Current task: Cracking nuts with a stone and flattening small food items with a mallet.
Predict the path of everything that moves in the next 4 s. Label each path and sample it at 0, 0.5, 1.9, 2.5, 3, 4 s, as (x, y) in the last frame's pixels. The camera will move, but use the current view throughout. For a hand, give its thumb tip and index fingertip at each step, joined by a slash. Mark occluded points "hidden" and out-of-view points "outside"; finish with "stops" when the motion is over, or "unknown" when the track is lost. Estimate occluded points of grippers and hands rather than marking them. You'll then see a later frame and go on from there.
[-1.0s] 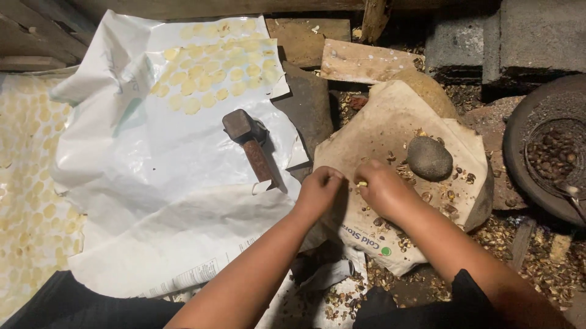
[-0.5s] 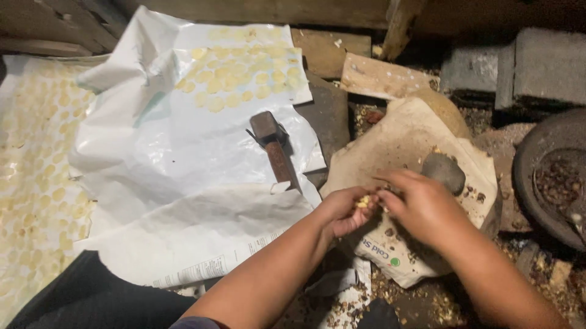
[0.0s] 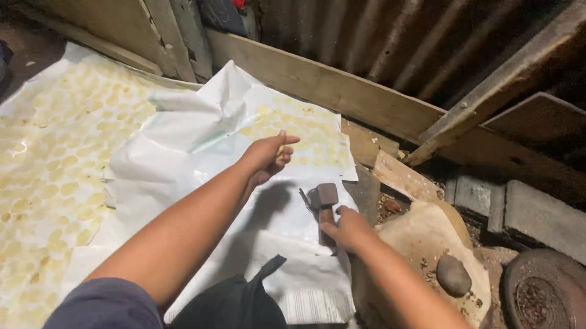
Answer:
square-headed mallet with wooden handle: (326, 207) (350, 198) (353, 164) (334, 150) (317, 164) (301, 153)
left hand: (289, 138)/(300, 141) (320, 174)/(321, 170) (313, 170)/(309, 168) (305, 173)/(301, 168) (287, 170)/(287, 167) (274, 170)/(272, 167)
right hand: (327, 223)/(337, 216) (339, 216)/(350, 216) (339, 173)/(350, 175) (327, 161)/(342, 169) (315, 179)/(330, 183) (297, 168)/(314, 171)

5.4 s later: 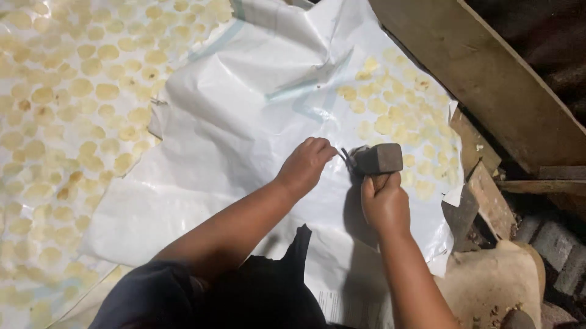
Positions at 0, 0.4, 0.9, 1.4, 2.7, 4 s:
square-headed mallet with wooden handle: (378, 166) (380, 160) (363, 151) (368, 142) (348, 126) (359, 155)
left hand: (329, 161)/(333, 159) (333, 152)/(341, 148) (323, 158)/(323, 138) (316, 142)/(330, 133) (292, 140)/(297, 120) (296, 143)/(298, 122)
right hand: (369, 185)/(386, 188) (371, 178)/(385, 186) (356, 168)/(370, 173) (357, 160)/(372, 168) (338, 149)/(358, 154) (351, 180)/(370, 177)

